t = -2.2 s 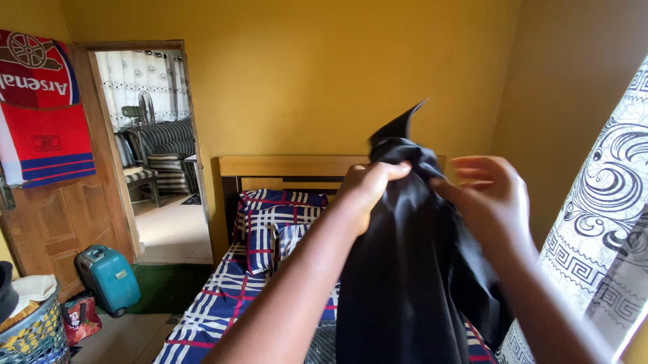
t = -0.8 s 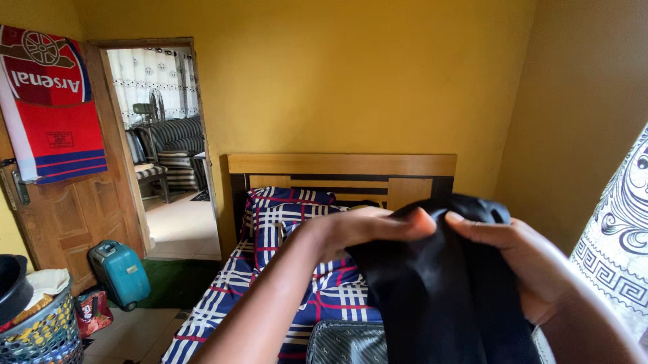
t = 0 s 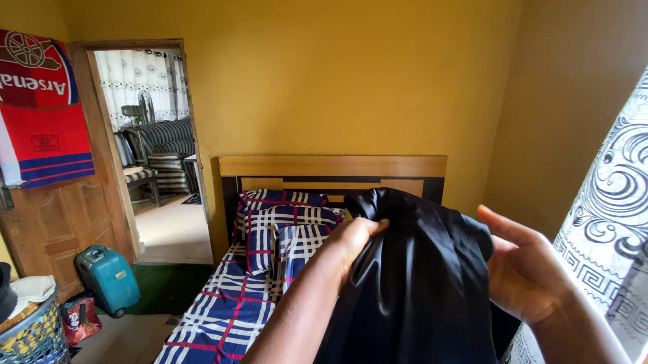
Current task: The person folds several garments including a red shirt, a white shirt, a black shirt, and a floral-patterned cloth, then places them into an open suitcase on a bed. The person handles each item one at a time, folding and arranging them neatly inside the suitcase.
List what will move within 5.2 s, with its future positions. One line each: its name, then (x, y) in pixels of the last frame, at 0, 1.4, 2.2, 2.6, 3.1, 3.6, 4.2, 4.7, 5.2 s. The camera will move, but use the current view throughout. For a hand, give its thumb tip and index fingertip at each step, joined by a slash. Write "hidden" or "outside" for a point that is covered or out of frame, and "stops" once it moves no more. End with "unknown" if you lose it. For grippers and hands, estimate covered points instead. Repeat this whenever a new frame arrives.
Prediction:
shiny black satin garment: (420, 278) (433, 264) (440, 274) (425, 269) (402, 235) (419, 250) (401, 274) (417, 271) (430, 279)
left hand: (387, 221)/(396, 232) (400, 231)/(412, 231) (380, 225)/(426, 242) (381, 223)/(397, 234) (363, 223)/(371, 225) (358, 247)/(386, 250) (358, 237)/(400, 254) (394, 195)/(390, 204) (389, 228)/(406, 247)
right hand: (484, 214)/(455, 218) (486, 253)/(459, 246) (487, 245)/(463, 250) (487, 236)/(470, 248) (439, 231)/(410, 252) (445, 235)/(421, 232) (437, 318)/(438, 275) (425, 245)/(418, 250) (448, 248)/(433, 268)

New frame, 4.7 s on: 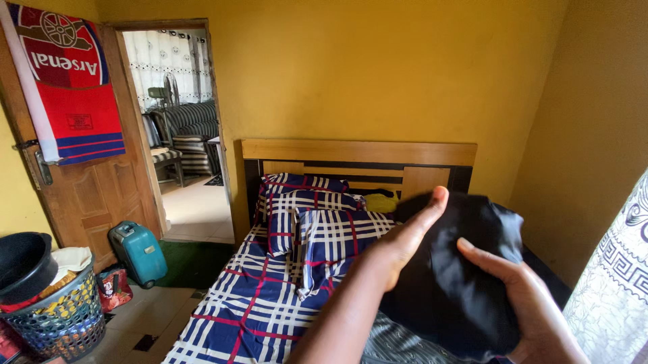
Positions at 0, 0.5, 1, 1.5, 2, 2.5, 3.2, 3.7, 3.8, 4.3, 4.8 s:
shiny black satin garment: (456, 273) (467, 281) (464, 289) (446, 278) (432, 257) (441, 313) outside outside outside outside outside
left hand: (438, 189)/(424, 197) (422, 223)/(437, 244) (397, 233)/(395, 257) (369, 181)/(397, 228) (377, 196)/(396, 227) (394, 268)/(400, 275) (369, 346)/(381, 360) outside outside outside outside
right hand: (467, 245)/(457, 249) (494, 251)/(470, 270) (486, 314)/(498, 266) (476, 261)/(474, 253) (475, 219)/(430, 220) (478, 277)/(435, 280) outside/(395, 349) outside outside outside outside

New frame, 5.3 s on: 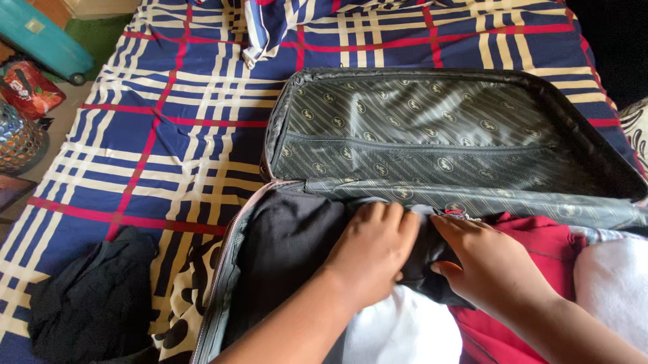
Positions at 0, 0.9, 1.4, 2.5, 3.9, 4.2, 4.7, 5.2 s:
shiny black satin garment: (425, 253) (445, 261) (450, 249) (348, 309) hidden hidden hidden hidden
left hand: (396, 267)/(412, 222) (377, 255)/(413, 211) (430, 254)/(432, 205) (196, 334)/(169, 284) unknown
right hand: (431, 272)/(430, 215) (456, 291)/(448, 226) (443, 260)/(456, 220) (181, 279)/(184, 220) unknown

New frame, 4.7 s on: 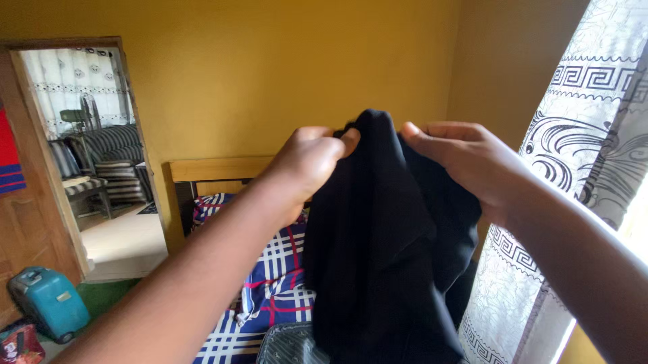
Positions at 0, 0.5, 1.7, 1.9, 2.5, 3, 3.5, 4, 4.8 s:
matte black garment: (390, 243) (384, 238) (407, 260) (399, 258) (400, 245) (378, 264) (391, 253) (362, 257) (373, 304)
left hand: (352, 139)/(361, 143) (362, 101)/(368, 117) (413, 178)/(404, 175) (391, 126)/(392, 132) (389, 139)/(382, 129) (380, 139)/(386, 149) (348, 142)/(336, 158) (346, 158)/(364, 170) (336, 210)/(361, 257)
right hand: (409, 133)/(404, 150) (419, 104)/(420, 118) (428, 105)/(429, 106) (414, 124)/(401, 135) (462, 142)/(458, 146) (414, 154)/(420, 183) (429, 208)/(425, 197) (409, 203)/(376, 212) (423, 262)/(395, 282)

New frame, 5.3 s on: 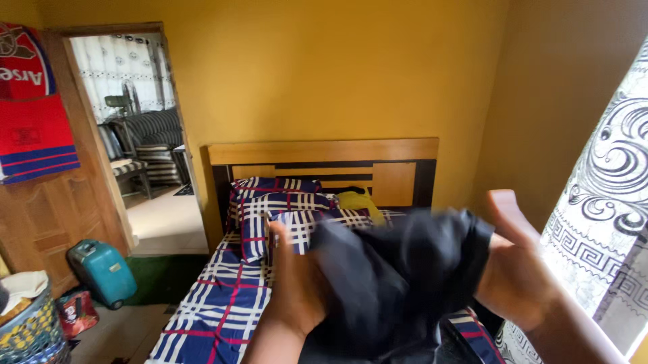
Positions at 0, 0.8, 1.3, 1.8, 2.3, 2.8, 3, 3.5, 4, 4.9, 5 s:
matte black garment: (395, 283) (443, 275) (427, 241) (434, 262) (423, 269) (426, 249) (400, 262) (372, 257) (399, 298) (461, 290) (458, 286)
left hand: (289, 211)/(355, 211) (332, 171)/(337, 183) (329, 151)/(329, 157) (342, 188)/(343, 182) (337, 198)/(338, 189) (249, 144)/(269, 150) (288, 153)/(276, 184) (475, 187)/(385, 196) (430, 193)/(392, 163) (391, 250)/(351, 262) (412, 243)/(375, 244)
right hand: (500, 206)/(443, 232) (574, 161)/(533, 188) (598, 167)/(538, 172) (535, 198)/(517, 194) (537, 232)/(545, 234) (600, 164)/(545, 178) (528, 166)/(525, 166) (428, 211)/(397, 199) (416, 229)/(410, 215) (533, 203)/(526, 199) (537, 201)/(533, 201)

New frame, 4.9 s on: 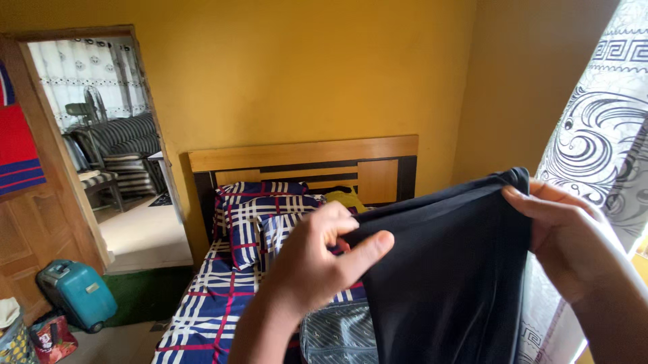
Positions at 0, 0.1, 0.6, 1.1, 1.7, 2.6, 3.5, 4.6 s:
matte black garment: (451, 278) (447, 275) (448, 264) (431, 264) (394, 282) (414, 252) (411, 268) (436, 250)
left hand: (384, 243)/(344, 258) (403, 236)/(367, 238) (376, 206)/(364, 232) (380, 190)/(362, 212) (383, 182)/(349, 170) (396, 169)/(375, 159) (378, 193)/(382, 213) (405, 195)/(386, 191)
right hand: (513, 192)/(506, 189) (516, 190)/(513, 190) (535, 181)/(524, 161) (516, 192)/(510, 176) (407, 227)/(407, 203) (439, 290)/(421, 272) (468, 163)/(466, 188) (512, 225)/(432, 206)

